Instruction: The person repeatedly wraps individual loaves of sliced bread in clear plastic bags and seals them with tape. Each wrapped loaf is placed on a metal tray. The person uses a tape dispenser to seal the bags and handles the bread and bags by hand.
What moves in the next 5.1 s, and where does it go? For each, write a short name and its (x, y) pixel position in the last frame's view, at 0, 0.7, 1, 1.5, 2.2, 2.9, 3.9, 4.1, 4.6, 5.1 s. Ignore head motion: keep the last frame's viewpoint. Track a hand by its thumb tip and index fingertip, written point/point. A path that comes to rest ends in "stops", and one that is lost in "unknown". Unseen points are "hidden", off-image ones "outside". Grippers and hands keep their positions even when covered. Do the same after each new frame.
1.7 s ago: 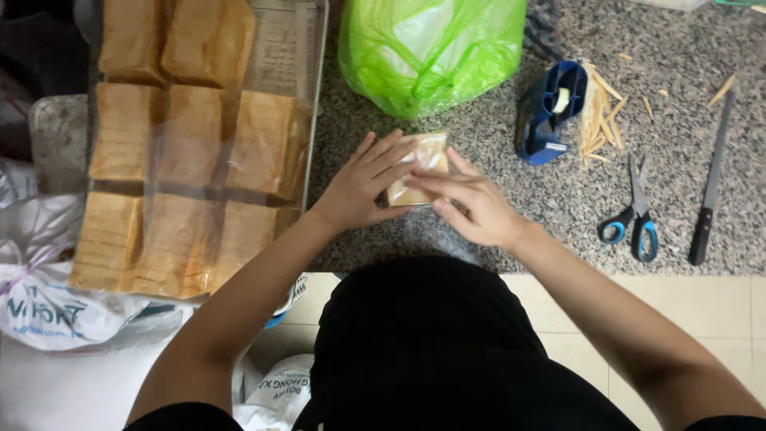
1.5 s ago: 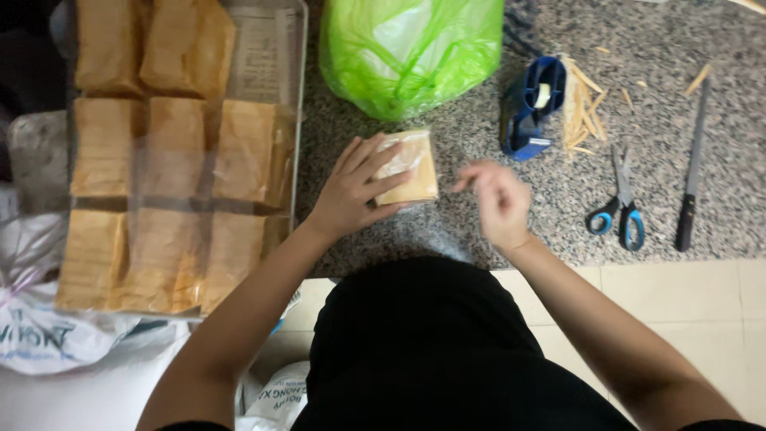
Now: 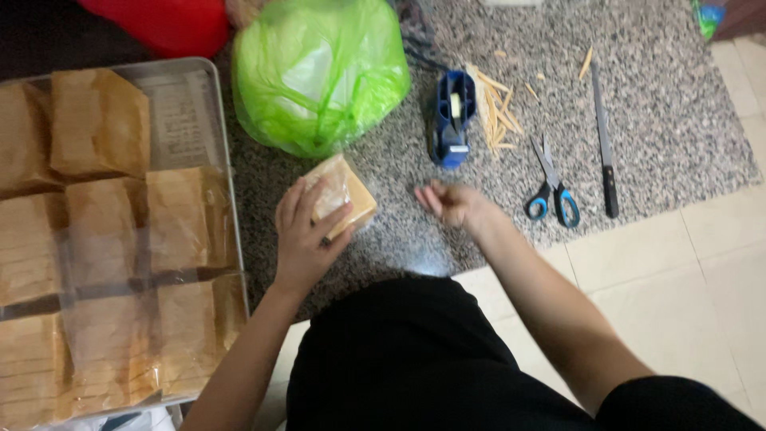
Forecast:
bread loaf in clear wrap: (339, 198) (323, 196) (322, 194) (322, 193) (343, 192) (133, 111) (185, 104) stops
sliced bread loaf: (99, 123) (99, 123) (99, 123) (99, 123) (99, 123) (99, 123) (25, 121) (20, 120) (50, 113) (343, 182)
left hand: (350, 229)/(349, 208) (339, 233)/(314, 198) (337, 232)/(315, 197) (338, 229)/(328, 200) (360, 223)/(337, 161) (106, 130)/(112, 145) (46, 143)/(62, 130) (40, 146)/(58, 132) (116, 164)/(160, 147) (321, 197)/(343, 185)
right hand: (433, 180)/(425, 184) (359, 219)/(368, 195) (360, 225)/(376, 205) (388, 220)/(373, 240) (425, 197)/(424, 197) (310, 188)/(315, 183) (81, 95)/(80, 60) (67, 102)/(63, 66) (89, 160)/(81, 146) (349, 197)/(363, 159)

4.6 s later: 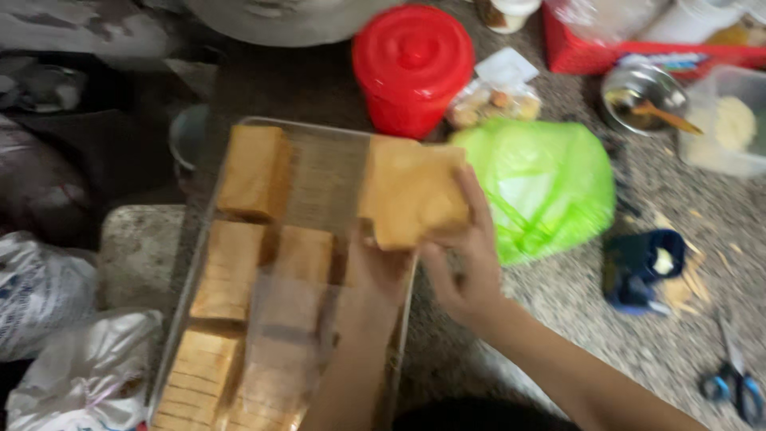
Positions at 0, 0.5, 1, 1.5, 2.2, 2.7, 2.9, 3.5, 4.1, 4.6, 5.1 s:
sliced bread loaf: (415, 194) (541, 290) (534, 284) (548, 298) stops
clear plastic bag: (291, 335) (291, 335) (291, 335) (291, 335) (308, 308) (312, 317) (317, 322) (394, 338) (452, 346) (537, 380) (586, 366)
left hand: (360, 214)/(393, 207) (475, 279)/(497, 274) (469, 285)/(487, 292) (408, 333)/(363, 299) (396, 354)/(358, 326) (387, 363)/(359, 336) (374, 355)/(337, 333) (342, 324)/(331, 321) (434, 354)/(435, 339) (552, 361)/(564, 337) (594, 335)/(593, 331)
right hand: (429, 242)/(433, 231) (581, 324)/(606, 291) (575, 317)/(596, 288) (533, 349)/(556, 312) (394, 340)/(371, 314) (387, 342)/(360, 330) (383, 347)/(378, 340) (466, 380)/(462, 373) (494, 369)/(513, 329) (559, 346)/(558, 338) (633, 317)/(621, 322)

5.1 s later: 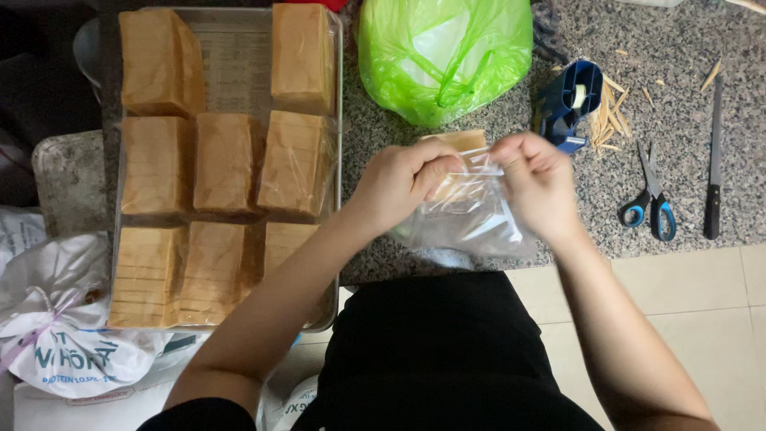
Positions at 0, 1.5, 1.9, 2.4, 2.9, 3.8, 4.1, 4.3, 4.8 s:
sliced bread loaf: (455, 162) (455, 162) (455, 162) (455, 162) (455, 162) (420, 183) (419, 178) (428, 195) (415, 177)
clear plastic bag: (469, 210) (467, 202) (465, 205) (466, 211) (454, 181) (416, 172) (416, 170) (423, 188) (428, 172)
left hand: (453, 167)/(456, 166) (412, 144)/(421, 140) (420, 142)/(438, 137) (394, 162)/(404, 163) (414, 177)/(400, 165) (418, 248)/(406, 210) (412, 229)/(402, 229) (400, 205)/(396, 211) (384, 150)/(375, 159)
right hand: (496, 149)/(489, 159) (495, 134)/(492, 136) (486, 148)/(477, 143) (464, 166)/(476, 149) (450, 178)/(465, 157) (457, 238)/(444, 205) (449, 226)/(446, 217) (460, 192)/(458, 194) (476, 156)/(479, 134)

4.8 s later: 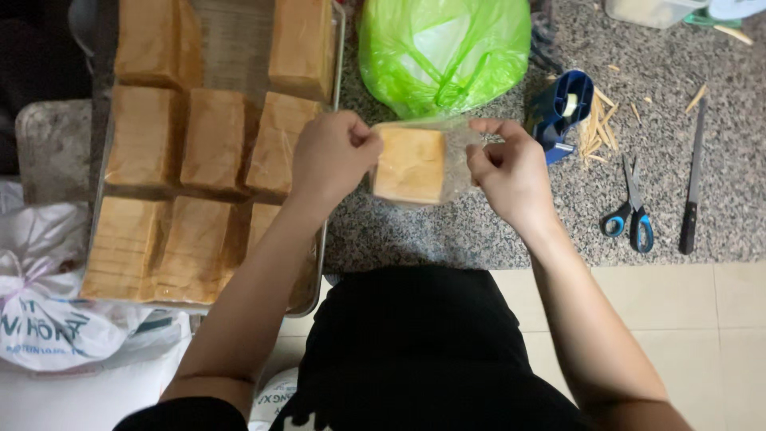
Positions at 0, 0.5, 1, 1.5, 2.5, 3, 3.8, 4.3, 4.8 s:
sliced bread loaf: (408, 164) (416, 146) (427, 152) (413, 160) (408, 162) (406, 159) (413, 163) stops
clear plastic bag: (421, 160) (429, 143) (433, 146) (426, 155) (408, 157) (407, 151) (413, 158) (412, 166) (415, 164)
left hand: (379, 135)/(369, 144) (387, 93)/(383, 99) (459, 190)/(472, 176) (380, 134)/(389, 120) (394, 181)/(374, 152) (395, 162)/(377, 134) (411, 215)/(415, 172) (409, 216)/(428, 191) (407, 214)/(431, 194)
right hand: (471, 149)/(475, 127) (490, 129)/(503, 106) (407, 117)/(412, 108) (484, 154)/(494, 159) (427, 174)/(432, 150) (420, 183)/(414, 153) (439, 170)/(452, 148) (406, 152)/(395, 129) (440, 126)/(436, 78)

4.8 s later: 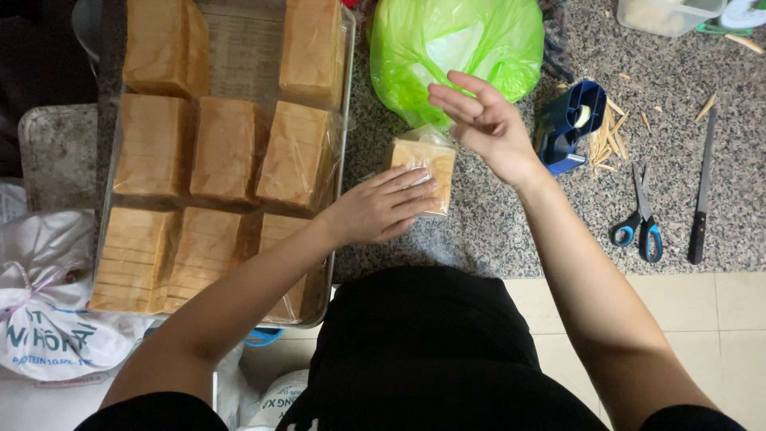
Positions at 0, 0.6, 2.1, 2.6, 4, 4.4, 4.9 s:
sliced bread loaf: (423, 175) (425, 178) (474, 170) stops
clear plastic bag: (423, 170) (425, 178) (482, 170) (485, 170) (475, 169) stops
left hand: (414, 221)/(439, 201) (416, 209)/(449, 190) (458, 207)/(465, 185) (461, 207)/(464, 186) (463, 211)/(459, 162) (464, 210)/(465, 163) (463, 211)/(465, 177)
right hand: (450, 133)/(447, 84) (422, 173)/(412, 159) (586, 148)/(575, 159) (566, 178)/(555, 178) (502, 200)/(510, 195) (507, 200)/(499, 204) (524, 202)/(487, 203)

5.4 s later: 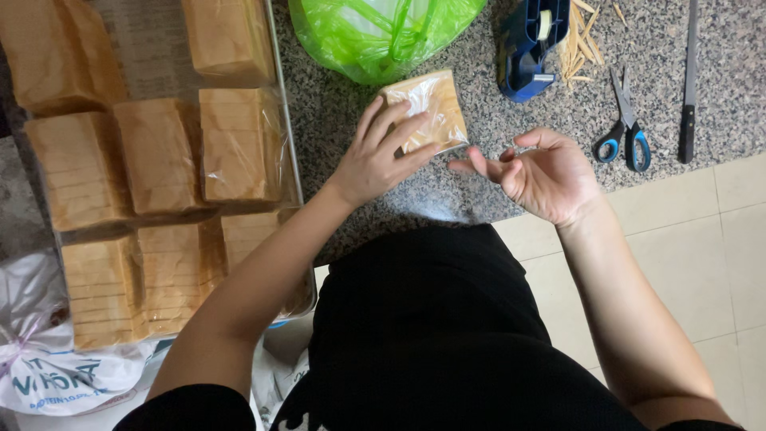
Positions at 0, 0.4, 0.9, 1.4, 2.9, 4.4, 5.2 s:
sliced bread loaf: (425, 114) (426, 110) (404, 133) (110, 38) (144, 23) stops
sliced bread loaf: (62, 56) (62, 56) (62, 56) (62, 56) outside (449, 106) (449, 106)
clear plastic bag: (425, 114) (426, 110) (404, 133) (110, 38) (144, 23) stops
left hand: (426, 158)/(439, 144) (427, 165)/(426, 154) (403, 160)/(395, 75) (80, 63)/(80, 80) outside/(15, 87) (395, 5)/outside outside
right hand: (519, 141)/(470, 157) (533, 125)/(487, 142) (509, 121)/(507, 120) (313, 96)/(317, 76) outside (505, 88)/(509, 70) (496, 60)/(491, 45)

